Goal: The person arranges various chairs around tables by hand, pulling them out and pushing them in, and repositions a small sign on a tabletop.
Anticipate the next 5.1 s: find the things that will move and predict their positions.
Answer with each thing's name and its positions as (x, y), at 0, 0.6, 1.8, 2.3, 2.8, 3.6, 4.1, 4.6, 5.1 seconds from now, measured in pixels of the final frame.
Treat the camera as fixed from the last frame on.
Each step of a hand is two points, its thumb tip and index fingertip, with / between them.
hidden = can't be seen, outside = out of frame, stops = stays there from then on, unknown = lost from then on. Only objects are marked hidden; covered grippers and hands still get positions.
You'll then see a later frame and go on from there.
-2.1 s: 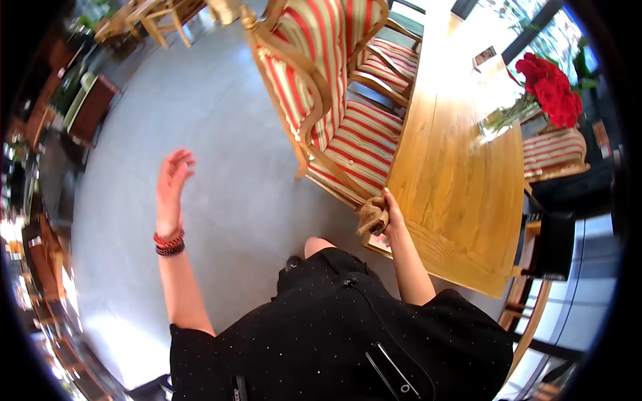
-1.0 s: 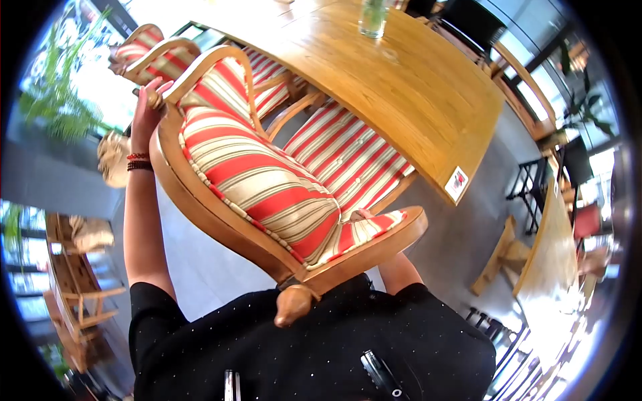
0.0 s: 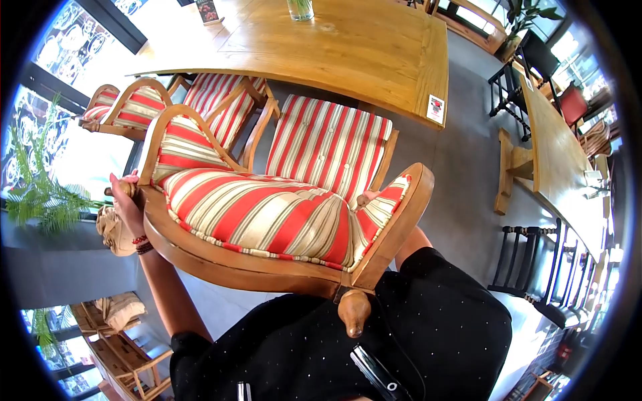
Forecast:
red-and-cream striped armchair: (291, 200) (285, 201) (300, 172) stops
red-and-cream striped armchair: (181, 103) (181, 103) (181, 103) (177, 110) (181, 137) (183, 157) (185, 150) (190, 130) (198, 128)
brown cloth: hidden hidden (170, 149) (171, 123) hidden hidden hidden hidden hidden
left hand: (110, 178)/(129, 182) (121, 181)/(137, 181) (62, 191)/(65, 185) (73, 127)/(79, 120) (73, 121)/(82, 118) (68, 142)/(76, 139) (67, 143)/(77, 140) (66, 140)/(75, 139) (69, 159)/(70, 152)
right hand: (392, 195)/(381, 197) (396, 195)/(385, 198) (168, 131)/(169, 132) (172, 96)/(173, 101) (175, 100)/(172, 103) (205, 180)/(204, 180) (208, 158)/(206, 159) (200, 155)/(199, 156) (176, 181)/(177, 180)

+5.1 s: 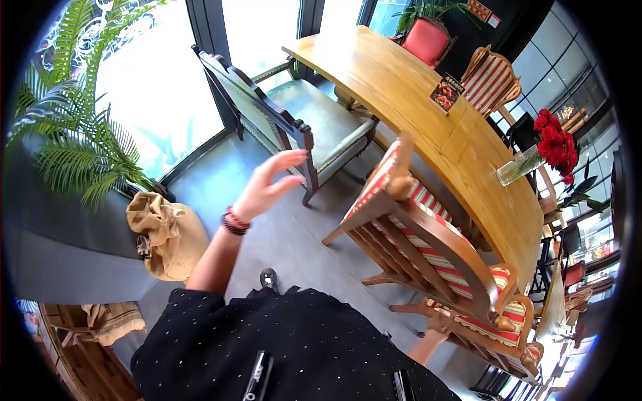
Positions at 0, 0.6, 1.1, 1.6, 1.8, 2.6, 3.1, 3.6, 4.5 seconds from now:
green leather chair with dark carved frame: (291, 115) (291, 115) (278, 107) (275, 109) (273, 106) (265, 104) (266, 100) (259, 97) (265, 94)
brown cloth: hidden (306, 192) (295, 150) (287, 139) (284, 141) (261, 157) stops
left hand: (299, 178)/(302, 155) (204, 108)/(206, 107) (198, 53)/(190, 57) (197, 45)/(200, 48) (199, 45)/(201, 47) (189, 52)/(192, 54) stops
right hand: (445, 317)/(435, 313) (303, 169)/(321, 159) (296, 134)/(304, 127) (294, 135)/(303, 124) (293, 136)/(302, 125) (273, 151)/(282, 142) stops

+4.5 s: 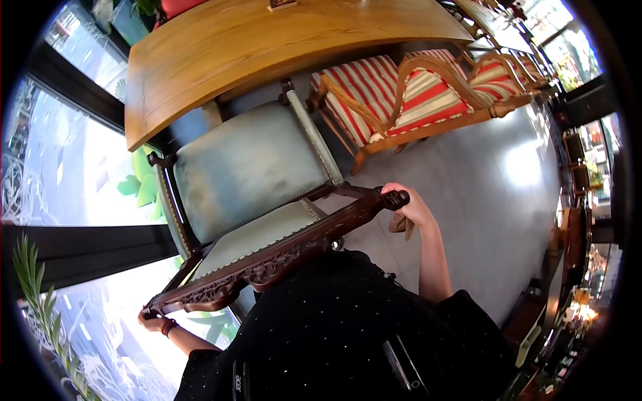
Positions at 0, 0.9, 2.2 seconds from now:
green leather chair with dark carved frame: (256, 200) (451, 190) hidden
brown cloth: (402, 224) (483, 237) (513, 227)
left hand: (139, 312)/(140, 306) (447, 171)/(457, 125) (523, 140)/(525, 133)
right hand: (394, 210)/(387, 196) (490, 220)/(492, 209) (521, 229)/(518, 226)

